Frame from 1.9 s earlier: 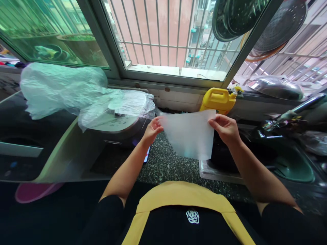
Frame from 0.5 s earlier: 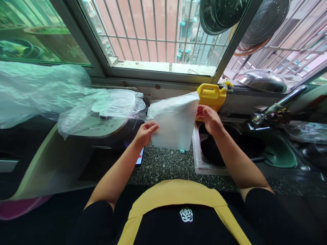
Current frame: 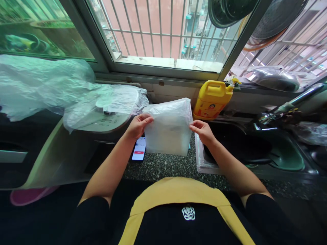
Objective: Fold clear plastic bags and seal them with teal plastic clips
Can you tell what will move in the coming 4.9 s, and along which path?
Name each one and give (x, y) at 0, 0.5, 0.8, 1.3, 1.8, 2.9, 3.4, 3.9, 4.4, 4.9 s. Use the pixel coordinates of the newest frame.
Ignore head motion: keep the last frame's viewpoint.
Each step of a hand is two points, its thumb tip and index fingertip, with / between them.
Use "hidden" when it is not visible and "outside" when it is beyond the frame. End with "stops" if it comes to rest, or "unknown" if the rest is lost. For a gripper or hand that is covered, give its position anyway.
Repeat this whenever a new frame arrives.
translucent plastic bag: (168, 127) (175, 132) (175, 130) (178, 135) (182, 138) (183, 142) (182, 138) (186, 131) (177, 126) (179, 127)
left hand: (154, 118)/(150, 119) (154, 123)/(147, 112) (155, 122)/(152, 115) (159, 123)/(159, 121) (180, 130)/(179, 134) (153, 141)/(153, 139) (160, 129)/(160, 124) (174, 125)/(175, 128) (167, 121)/(167, 123) (172, 124)/(171, 126)
right hand: (188, 127)/(190, 127) (194, 125)/(195, 126) (197, 125)/(198, 128) (196, 126)/(197, 130) (197, 128)/(197, 130) (195, 129)/(195, 131) (196, 126)/(196, 129) (193, 130)/(194, 120) (192, 129)/(194, 129) (196, 122)/(195, 126)

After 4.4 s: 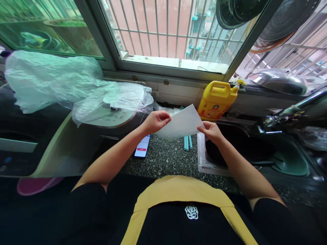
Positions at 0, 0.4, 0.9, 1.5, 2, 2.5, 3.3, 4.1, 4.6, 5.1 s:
translucent plastic bag: (181, 124) (183, 125) (177, 135) (173, 130) (171, 129) (174, 131) (179, 126) (177, 127) (175, 130) (181, 124)
left hand: (171, 119)/(171, 121) (176, 121)/(175, 124) (183, 128)/(181, 129) (175, 113)/(172, 115) (171, 110)/(168, 113) (177, 117)/(174, 113) (173, 119)/(167, 118) (170, 114)/(170, 116) (168, 114)/(169, 117) (172, 122)/(169, 123)
right hand: (196, 128)/(197, 128) (200, 121)/(198, 126) (183, 121)/(183, 124) (189, 119)/(177, 122) (184, 127)/(182, 122) (177, 126)/(178, 127) (187, 124)/(185, 124) (185, 127)/(186, 124) (186, 124)/(187, 127) (192, 119)/(195, 124)

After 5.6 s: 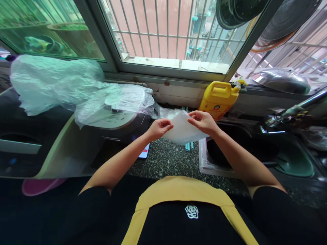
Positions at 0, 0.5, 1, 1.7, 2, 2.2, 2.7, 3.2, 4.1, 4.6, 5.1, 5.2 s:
translucent plastic bag: (183, 129) (183, 132) (173, 131) (176, 130) (178, 134) (177, 135) (174, 131) (180, 123) (181, 130) (179, 132) (185, 130) (185, 130)
left hand: (175, 126)/(171, 128) (179, 119)/(177, 118) (169, 112)/(166, 116) (171, 115)/(167, 119) (180, 123)/(180, 115) (182, 125)/(180, 127) (166, 116)/(165, 118) (163, 109)/(161, 111) (165, 114)/(164, 115) (181, 119)/(178, 116) (167, 112)/(163, 112) (167, 113)/(164, 112)
right hand: (186, 119)/(187, 120) (180, 119)/(182, 124) (187, 129)/(190, 132) (187, 129)/(188, 131) (186, 128)/(188, 132) (185, 128)/(187, 133) (193, 129)/(195, 132) (204, 119)/(201, 117) (206, 115)/(203, 123) (192, 118)/(188, 122) (208, 122)/(203, 122) (209, 121)/(204, 123)

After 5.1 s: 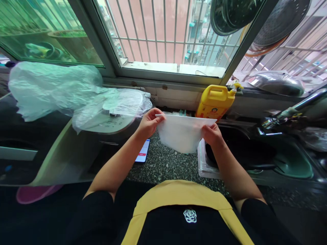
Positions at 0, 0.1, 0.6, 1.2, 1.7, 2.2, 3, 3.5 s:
translucent plastic bag: (182, 133) (182, 134) (172, 144) (175, 139) (175, 139) (171, 138) (172, 134) (175, 135)
left hand: (164, 117)/(160, 116) (164, 117)/(161, 116) (166, 125)/(160, 129) (180, 125)/(176, 124) (181, 126)/(181, 117) (178, 127)/(173, 125) (163, 123)/(161, 122) (151, 142)/(154, 140)
right hand: (205, 126)/(200, 125) (206, 124)/(201, 126) (193, 121)/(190, 127) (185, 120)/(182, 126) (179, 127)/(176, 129) (175, 129)/(172, 128) (183, 124)/(183, 128) (185, 125)/(187, 129)

